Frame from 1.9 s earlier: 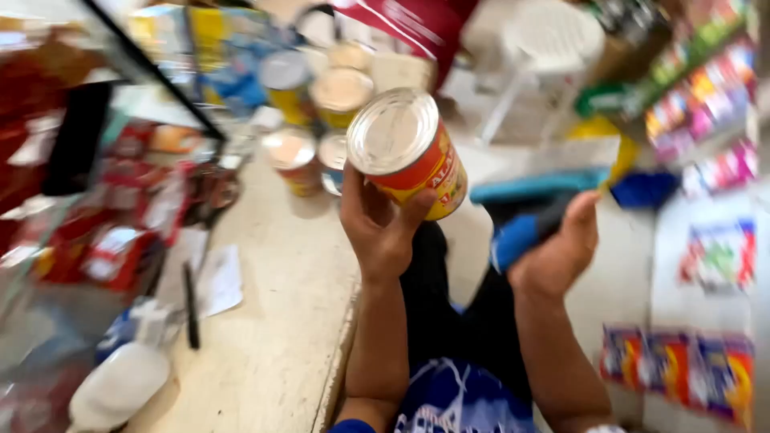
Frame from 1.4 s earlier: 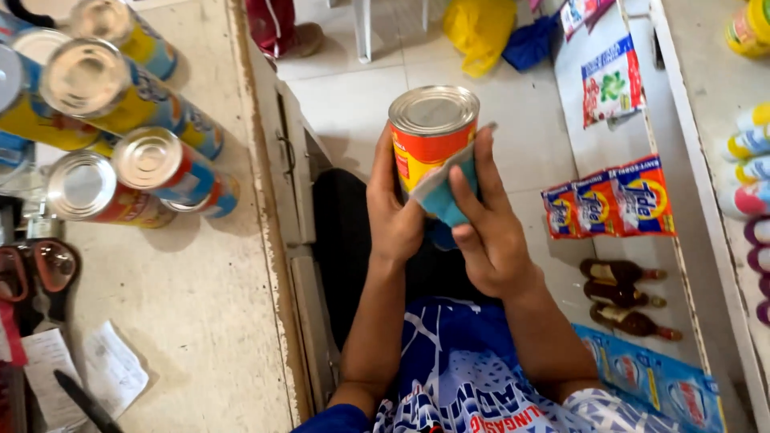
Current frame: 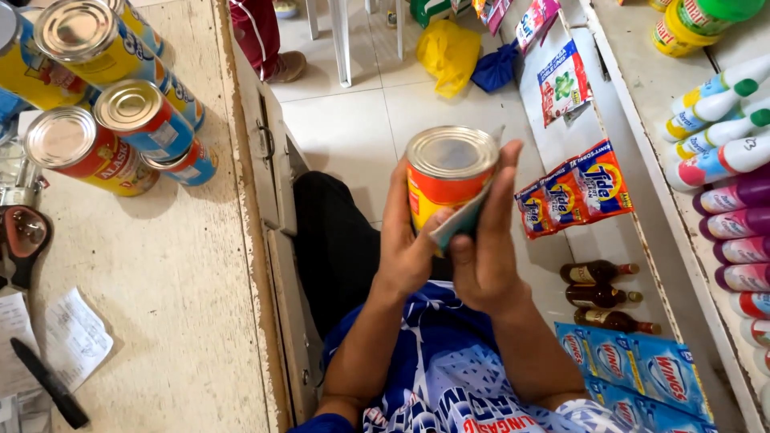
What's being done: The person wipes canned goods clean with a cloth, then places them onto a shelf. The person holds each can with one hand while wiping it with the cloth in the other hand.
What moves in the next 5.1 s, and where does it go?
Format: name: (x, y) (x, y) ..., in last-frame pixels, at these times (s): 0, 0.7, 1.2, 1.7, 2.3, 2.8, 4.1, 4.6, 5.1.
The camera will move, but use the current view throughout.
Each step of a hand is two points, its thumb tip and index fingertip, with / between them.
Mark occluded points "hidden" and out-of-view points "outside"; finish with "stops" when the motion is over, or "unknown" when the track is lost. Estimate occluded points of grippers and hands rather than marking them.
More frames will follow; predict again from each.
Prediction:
red and yellow Alaska milk can: (450, 183) (442, 190) (436, 191) (422, 193) (432, 199) (438, 210) (440, 197) (434, 199) (448, 210)
teal, grey and blue striped cloth: (464, 219) (453, 220) (445, 226) (439, 238) (450, 229) (458, 233) (454, 237) (452, 227) (477, 231)
left hand: (446, 210)/(420, 148) (439, 213)/(417, 155) (437, 211)/(410, 160) (411, 221)/(401, 163) (429, 229)/(406, 166) (434, 242)/(414, 175) (429, 222)/(420, 157) (423, 226)/(415, 154) (439, 254)/(419, 155)
right hand: (464, 236)/(522, 167) (453, 242)/(499, 177) (447, 245)/(493, 181) (448, 256)/(486, 188) (451, 249)/(492, 177) (455, 259)/(495, 189) (463, 256)/(509, 185) (454, 248)/(495, 174) (468, 250)/(514, 177)

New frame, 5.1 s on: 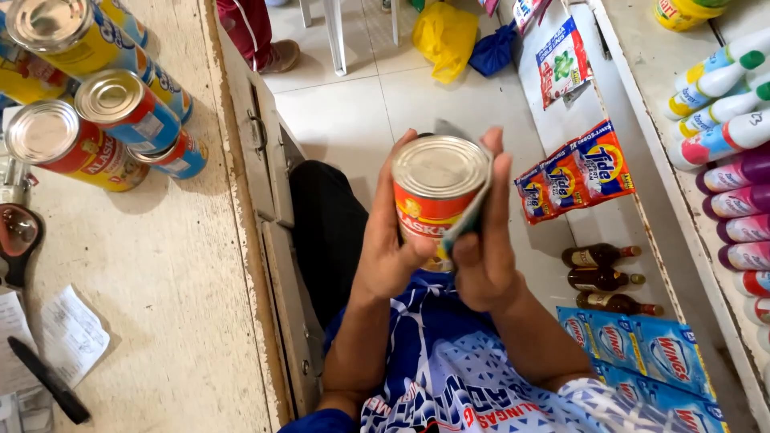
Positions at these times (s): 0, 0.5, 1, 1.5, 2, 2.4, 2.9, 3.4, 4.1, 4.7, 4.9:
red and yellow Alaska milk can: (438, 195) (442, 210) (442, 210) (426, 208) (430, 201) (426, 199) (434, 200) (440, 203) (432, 197) (451, 207) (444, 201)
teal, grey and blue striped cloth: (469, 216) (488, 211) (483, 204) (462, 217) (444, 222) (444, 226) (446, 223) (454, 223) (434, 235) (459, 221) (456, 212)
left hand: (428, 243)/(408, 138) (419, 229)/(426, 161) (419, 224)/(432, 166) (389, 210)/(399, 153) (417, 199)/(410, 149) (405, 205)/(402, 148) (422, 195)/(420, 147) (425, 196)/(424, 150) (419, 190)/(418, 147) (470, 230)/(437, 152) (451, 209)/(429, 150)
right hand: (460, 237)/(507, 159) (467, 237)/(520, 155) (461, 235)/(521, 157) (450, 255)/(493, 172) (448, 230)/(486, 157) (449, 229)/(490, 150) (462, 214)/(499, 130) (479, 215)/(523, 128) (455, 220)/(507, 139) (495, 204)/(533, 116) (485, 229)/(529, 137)

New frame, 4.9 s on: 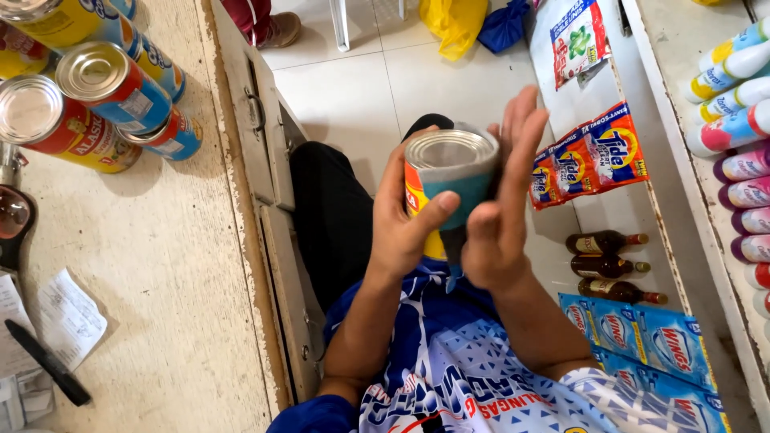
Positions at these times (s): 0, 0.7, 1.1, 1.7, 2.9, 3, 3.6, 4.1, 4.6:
red and yellow Alaska milk can: (446, 186) (406, 174) (409, 179) (398, 173) (418, 174) (410, 171) (402, 166) (418, 168) (429, 170)
teal, grey and blue striped cloth: (460, 198) (414, 202) (429, 196) (418, 201) (438, 174) (426, 187) (413, 194) (424, 186) (443, 179)
left hand: (454, 195)/(432, 132) (337, 162)/(389, 116) (351, 173)/(390, 124) (331, 156)/(381, 115) (377, 160)/(409, 130) (360, 163)/(392, 129) (349, 154)/(385, 131) (370, 160)/(407, 133) (384, 157)/(415, 128)
right hand: (490, 217)/(539, 119) (419, 239)/(452, 167) (438, 222)/(470, 142) (427, 226)/(449, 152) (446, 197)/(481, 120) (433, 210)/(466, 132) (433, 225)/(450, 135) (449, 183)/(467, 115) (471, 199)/(490, 144)

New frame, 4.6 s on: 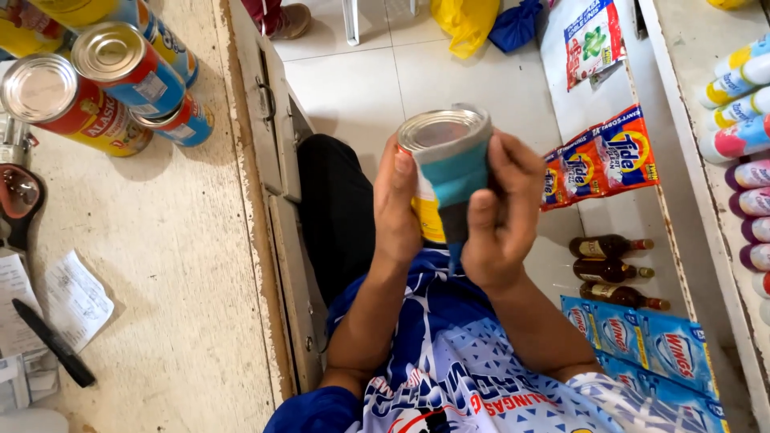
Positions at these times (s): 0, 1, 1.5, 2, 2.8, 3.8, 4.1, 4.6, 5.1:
red and yellow Alaska milk can: (442, 168) (420, 173) (414, 175) (419, 173) (425, 174) (421, 171) (409, 170) (413, 174) (417, 170)
teal, grey and blue striped cloth: (456, 178) (446, 163) (435, 169) (437, 174) (445, 173) (430, 182) (426, 176) (442, 166) (430, 173)
left hand: (398, 153)/(429, 126) (374, 161)/(407, 121) (362, 163)/(404, 134) (367, 163)/(404, 128) (375, 162)/(410, 126) (362, 158)/(402, 129) (350, 149)/(404, 130) (374, 157)/(413, 136) (359, 151)/(405, 129)
right hand: (484, 199)/(505, 144) (458, 207)/(495, 128) (446, 224)/(479, 146) (447, 228)/(481, 154) (449, 232)/(485, 161) (441, 225)/(476, 147) (441, 225)/(471, 147) (452, 221)/(486, 146) (435, 225)/(477, 150)

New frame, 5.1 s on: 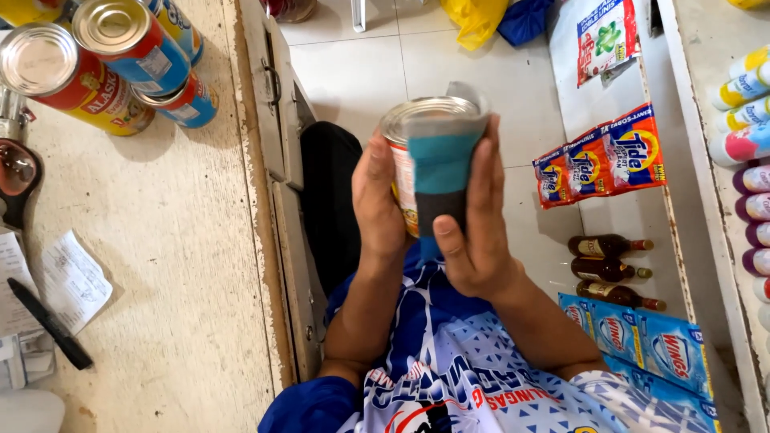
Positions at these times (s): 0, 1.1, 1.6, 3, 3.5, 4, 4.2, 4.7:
red and yellow Alaska milk can: (427, 162) (424, 165) (416, 164) (435, 168) (409, 155) (398, 154) (397, 135) (426, 155)
teal, grey and blue striped cloth: (442, 166) (435, 176) (431, 180) (460, 156) (443, 138) (430, 136) (414, 155) (464, 147)
left hand: (369, 141)/(416, 120) (360, 142)/(412, 110) (351, 143)/(393, 123) (404, 159)/(436, 122) (422, 167)/(410, 126) (392, 145)/(400, 123) (372, 134)/(386, 110) (432, 179)/(420, 125)
right hand: (443, 220)/(492, 144) (451, 219)/(487, 137) (457, 214)/(478, 135) (479, 192)/(512, 119) (474, 172)/(493, 100) (457, 168)/(467, 105) (438, 193)/(455, 119) (476, 203)/(498, 136)

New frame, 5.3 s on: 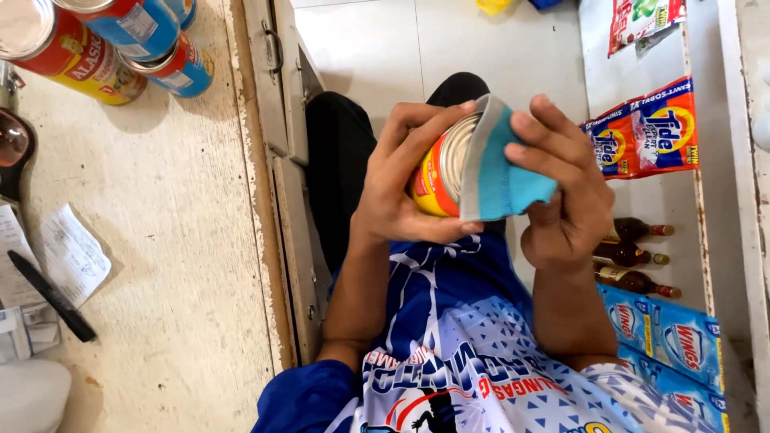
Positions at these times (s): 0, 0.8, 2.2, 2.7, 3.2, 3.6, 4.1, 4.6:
red and yellow Alaska milk can: (448, 166) (436, 150) (444, 133) (411, 118) (402, 91) (390, 91) (428, 100) (434, 104)
teal, grey and blue striped cloth: (505, 171) (472, 170) (457, 150) (438, 167) (437, 155) (417, 168) (451, 173) (460, 179)
left hand: (484, 226)/(462, 108) (461, 190)/(442, 105) (413, 138)/(426, 92) (353, 125)/(402, 90) (339, 103)/(418, 52) (320, 103)/(423, 66) (371, 111)/(437, 89) (376, 115)/(432, 91)
right hand: (544, 196)/(519, 146) (510, 205)/(477, 164) (469, 202)/(501, 121) (461, 209)/(480, 141) (424, 208)/(430, 157) (426, 208)/(425, 163) (459, 191)/(484, 133) (483, 149)/(489, 146)

